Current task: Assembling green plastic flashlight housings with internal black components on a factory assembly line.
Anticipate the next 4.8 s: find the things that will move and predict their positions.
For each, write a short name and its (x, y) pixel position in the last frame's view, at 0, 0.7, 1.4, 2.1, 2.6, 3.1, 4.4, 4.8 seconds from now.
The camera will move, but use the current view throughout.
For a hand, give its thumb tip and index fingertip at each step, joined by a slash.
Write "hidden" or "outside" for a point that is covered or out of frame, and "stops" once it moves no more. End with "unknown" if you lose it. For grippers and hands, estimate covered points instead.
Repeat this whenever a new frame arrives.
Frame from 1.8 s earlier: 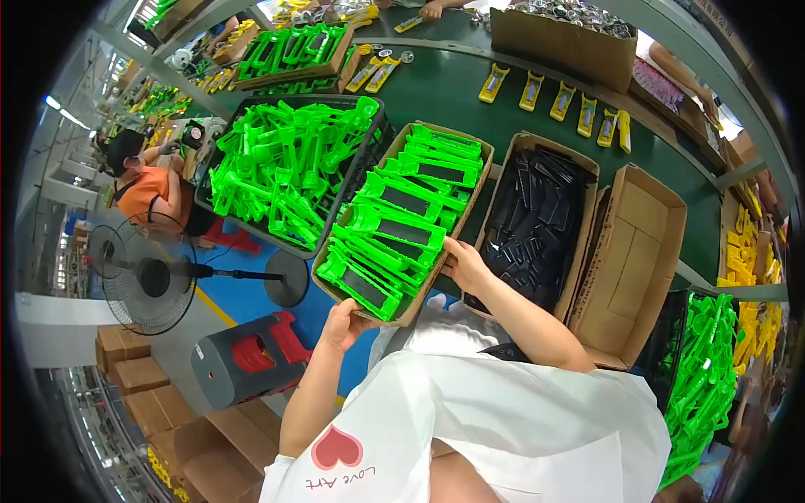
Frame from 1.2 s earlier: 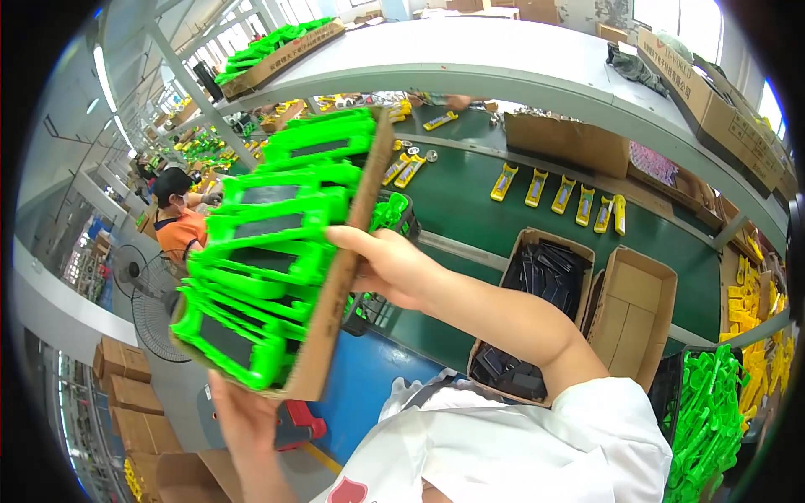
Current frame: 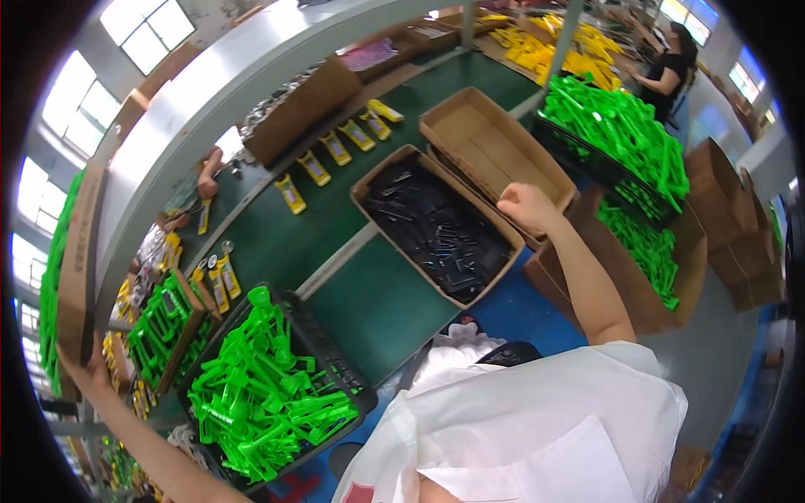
cardboard tray filled with assembled green housings: (73, 283) (70, 342) hidden hidden hidden hidden hidden hidden
shallow brown cardboard tray: (497, 153) (505, 160) (387, 212) (357, 302) stops
green plastic flashlight housing: hidden hidden hidden hidden hidden hidden (325, 320) (382, 305)
black rectangular panel: hidden hidden hidden hidden hidden hidden (398, 276) (394, 309)
left hand: (59, 343)/(67, 333) (327, 372)/(329, 366) (242, 398)/(228, 412) (320, 371)/(283, 366) (326, 390)/(293, 380) (281, 422)/(267, 414) (337, 345)/(340, 337) (374, 337)/(370, 326)
right hand: (499, 203)/(501, 195) (548, 168)/(550, 159) (461, 185)/(462, 174) (402, 280)/(404, 262) (421, 311)/(421, 300) (424, 292)/(424, 291) (393, 278)/(395, 278) (396, 305)/(399, 309)

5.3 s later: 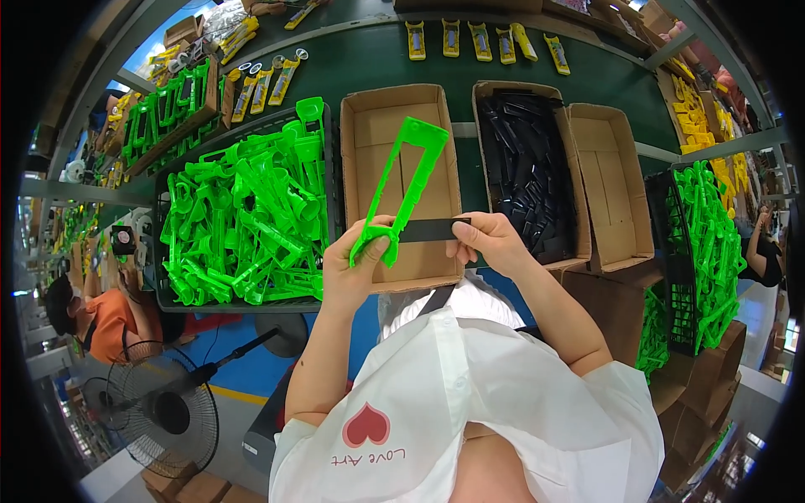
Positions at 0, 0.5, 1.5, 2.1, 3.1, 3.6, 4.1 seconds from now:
green plastic flashlight housing: (400, 191) (442, 232) (400, 225) (407, 251) (424, 249) (436, 234) (425, 262)
black rectangular panel: (431, 230) (430, 227) (428, 240) (422, 245) (423, 249) (438, 233) (436, 262)
left hand: (387, 240)/(390, 233) (392, 253)/(391, 230) (370, 244)/(378, 232) (382, 250)/(389, 248) (405, 262)/(395, 256) (420, 238)/(405, 237) (374, 269)/(372, 226)
right hand: (456, 226)/(445, 235) (457, 228)/(448, 225) (448, 239)/(450, 242) (442, 239)/(453, 246) (438, 242)/(458, 238) (445, 232)/(456, 227) (469, 285)/(479, 259)

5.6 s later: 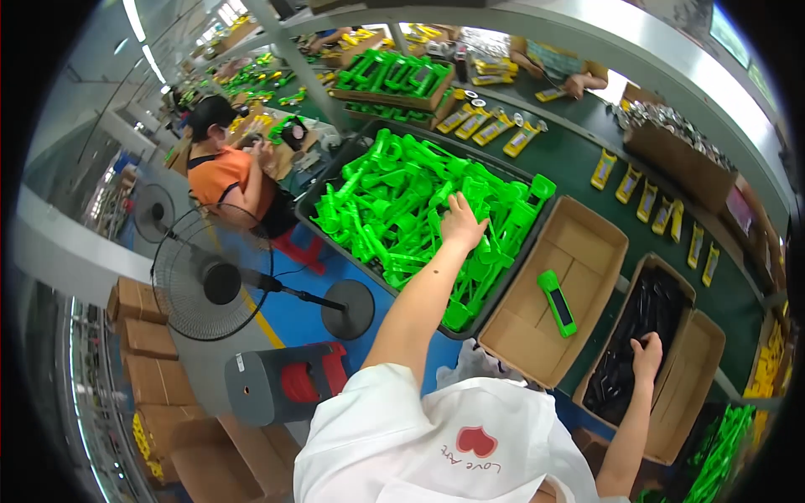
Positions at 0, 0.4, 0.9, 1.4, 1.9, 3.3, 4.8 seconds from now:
green plastic flashlight housing: hidden hidden hidden hidden (522, 251) (550, 340) (547, 318)
black rectangular panel: hidden hidden hidden (614, 338) (578, 339) (556, 342) (551, 321)
left hand: (487, 220)/(455, 188) (472, 197)/(462, 197) (455, 229)/(440, 210) (425, 196)/(416, 196) (504, 276)/(513, 276) (541, 326)/(544, 328) (477, 195)/(464, 179)
right hand: (628, 346)/(638, 344) (639, 364)/(645, 372) (639, 373)/(644, 373) (617, 349)/(614, 350) (588, 351)/(592, 353) (572, 348)/(580, 355) (642, 366)/(643, 374)

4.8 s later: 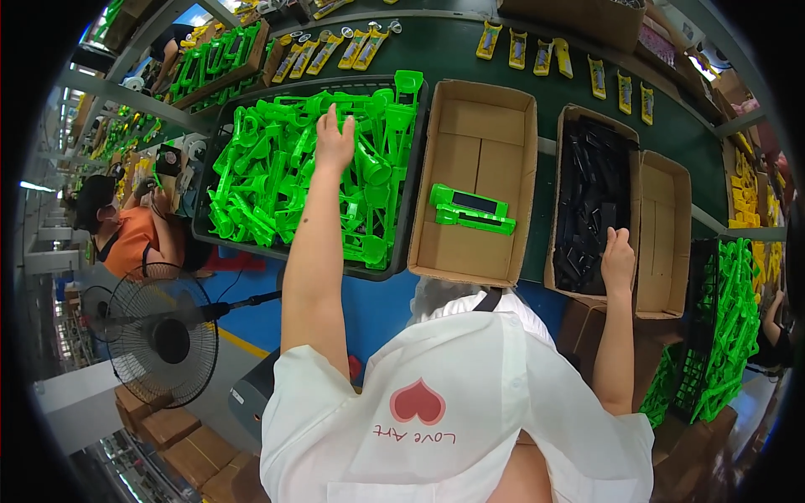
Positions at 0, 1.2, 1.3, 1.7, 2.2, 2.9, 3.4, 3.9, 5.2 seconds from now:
green plastic flashlight housing: hidden (501, 240) (499, 240) (500, 241) (511, 245) (466, 233) stops
black rectangular panel: (609, 219) (509, 245) (510, 246) (501, 241) (508, 246) (470, 239) stops
black rectangular panel: hidden hidden hidden hidden hidden hidden hidden (522, 250) (498, 251)
left hand: (350, 122)/(332, 114) (472, 238)/(478, 238) (471, 239)/(476, 239) (471, 239)/(477, 238) (489, 242)/(480, 236) (405, 155)/(395, 141) (353, 168)/(346, 148) (459, 240)/(465, 234) (482, 251)/(466, 247)
right hand: (607, 229)/(612, 238) (530, 245)/(537, 252) (531, 245)/(539, 252) (525, 234)/(553, 238) (505, 249)/(534, 244) (579, 243)/(586, 249) (595, 245)/(599, 240) (523, 251)/(527, 258) (505, 252)/(527, 252)

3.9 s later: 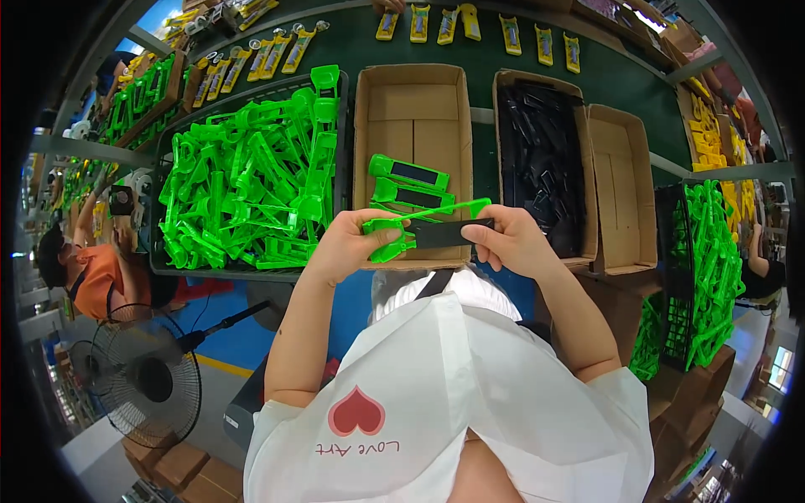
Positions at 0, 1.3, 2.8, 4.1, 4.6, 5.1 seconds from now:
black rectangular panel: (453, 233) (439, 235) (431, 238) stops
green plastic flashlight housing: hidden hidden (375, 161) (433, 170) (435, 234) (442, 235)
black rectangular panel: hidden hidden hidden (495, 216) (452, 231) (451, 234)
left hand: (397, 232)/(403, 224) (429, 237)/(413, 236) (365, 208)/(374, 222) (414, 205)/(428, 196) (412, 229)/(416, 227) (415, 235)/(419, 229)
right hand: (466, 231)/(473, 237) (453, 234)/(477, 229) (539, 208)/(545, 199) (513, 218)/(512, 227) (474, 226)/(476, 235) (468, 230)/(487, 233)

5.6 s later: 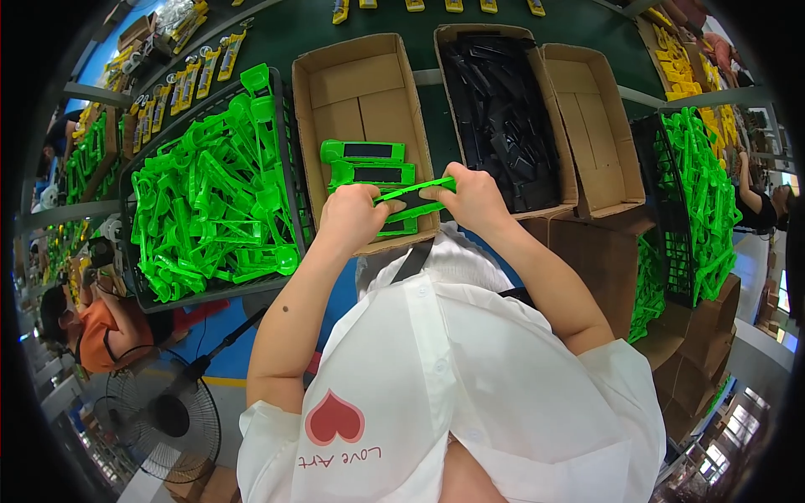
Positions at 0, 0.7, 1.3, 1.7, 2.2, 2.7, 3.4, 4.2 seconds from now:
green plastic flashlight housing: (409, 201) (376, 199) (376, 182) (367, 179) stops
black rectangular panel: (413, 200) (382, 199) (385, 181) (375, 178) stops
green plastic flashlight housing: hidden hidden hidden hidden (332, 155) (418, 160) (372, 209) (391, 208)
black rectangular panel: hidden hidden hidden (479, 145) (393, 175) (413, 188) (393, 200) (396, 205)
left hand: (399, 207)/(377, 211) (369, 224)/(371, 180) (374, 196)/(359, 161) (268, 196)/(256, 194) (302, 201)/(320, 192) (357, 209)/(366, 185) (344, 217)/(351, 211) (367, 222)/(362, 213)
right hand: (426, 193)/(449, 188) (436, 203)/(445, 188) (526, 139)/(534, 138) (485, 158)/(485, 157) (418, 172)/(419, 181) (420, 181)/(413, 182) (410, 192)/(416, 197) (415, 196)/(435, 191)

